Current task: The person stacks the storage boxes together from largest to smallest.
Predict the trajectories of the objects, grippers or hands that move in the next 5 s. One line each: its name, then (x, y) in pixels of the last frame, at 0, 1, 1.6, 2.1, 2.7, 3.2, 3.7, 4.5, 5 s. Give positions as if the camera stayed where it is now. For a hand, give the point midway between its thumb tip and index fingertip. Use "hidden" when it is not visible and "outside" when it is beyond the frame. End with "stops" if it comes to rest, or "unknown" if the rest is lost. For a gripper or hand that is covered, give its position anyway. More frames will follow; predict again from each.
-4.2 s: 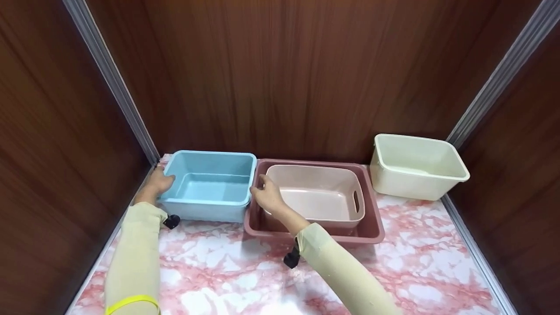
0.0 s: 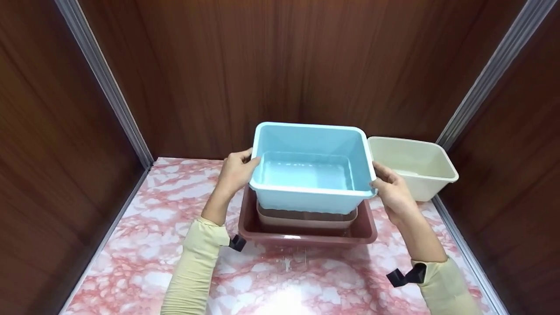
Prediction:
light blue plastic box: (312, 166) (313, 179) (311, 182) (311, 181) (310, 184) (308, 186) (308, 187) stops
left hand: (263, 149) (269, 165) (268, 167) (268, 167) (268, 171) (268, 174) (268, 176) stops
right hand: (376, 169) (372, 181) (368, 183) (368, 181) (365, 184) (363, 188) (361, 192) (359, 197) (359, 197)

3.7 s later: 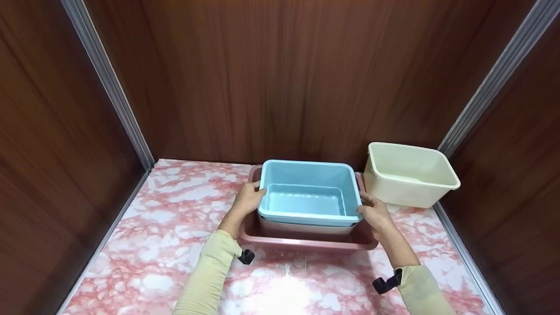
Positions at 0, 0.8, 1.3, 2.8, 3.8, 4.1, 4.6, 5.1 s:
left hand: (270, 181) (269, 185) (270, 185) (276, 196) stops
right hand: (363, 198) (360, 203) (360, 203) (362, 202) (386, 175) (385, 174) (385, 175) (386, 181)

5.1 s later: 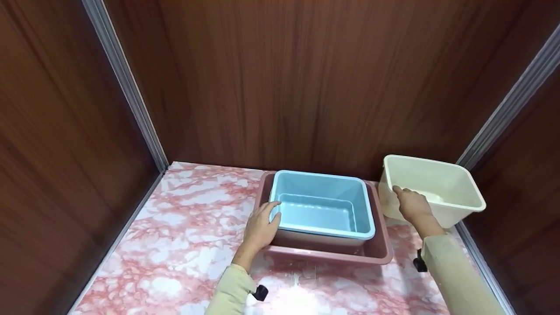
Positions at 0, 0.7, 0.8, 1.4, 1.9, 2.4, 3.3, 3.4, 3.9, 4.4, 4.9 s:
cream plastic box: (431, 190) (430, 198) (431, 199) (429, 205) (428, 209) (432, 215) (432, 221) stops
right hand: (403, 192) (402, 201) (401, 202) (400, 213) (400, 218) (404, 230) (400, 237) (402, 237) (402, 239) (403, 238) (394, 231)

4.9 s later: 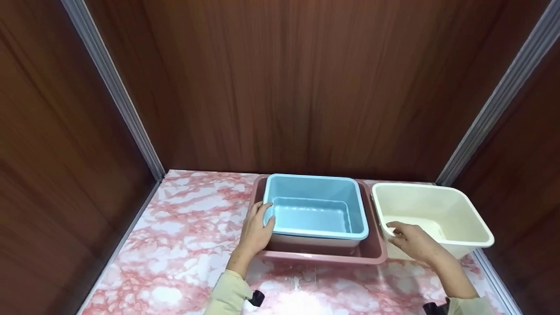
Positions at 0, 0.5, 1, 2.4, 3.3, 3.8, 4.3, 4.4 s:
cream plastic box: (430, 220) (430, 220) (430, 220) (425, 222) (430, 217) (443, 207) (454, 192) (455, 189)
left hand: (279, 206) (324, 202) (390, 205) (396, 208) (405, 208) (407, 199) (405, 188) (404, 185)
right hand: (391, 230) (419, 218) (441, 211) unknown

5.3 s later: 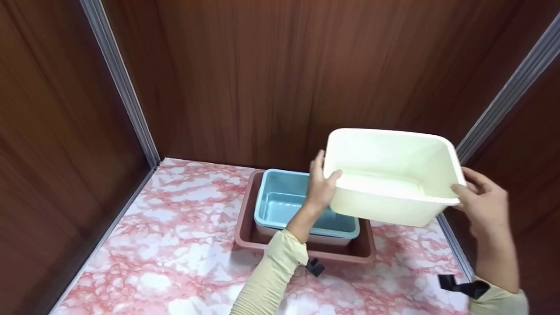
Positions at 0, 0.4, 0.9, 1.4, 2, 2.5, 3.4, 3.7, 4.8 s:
cream plastic box: (391, 176) (363, 178) (341, 178) (326, 180) (316, 185) (313, 188) (311, 193) (309, 196) (307, 198)
left hand: (336, 157) (312, 156) (293, 157) (281, 160) (269, 165) (267, 169) (269, 177) (269, 181) (268, 185)
right hand: (458, 173) (429, 177) (403, 176) (386, 178) (374, 184) (369, 190) (365, 198) (362, 200) (359, 203)

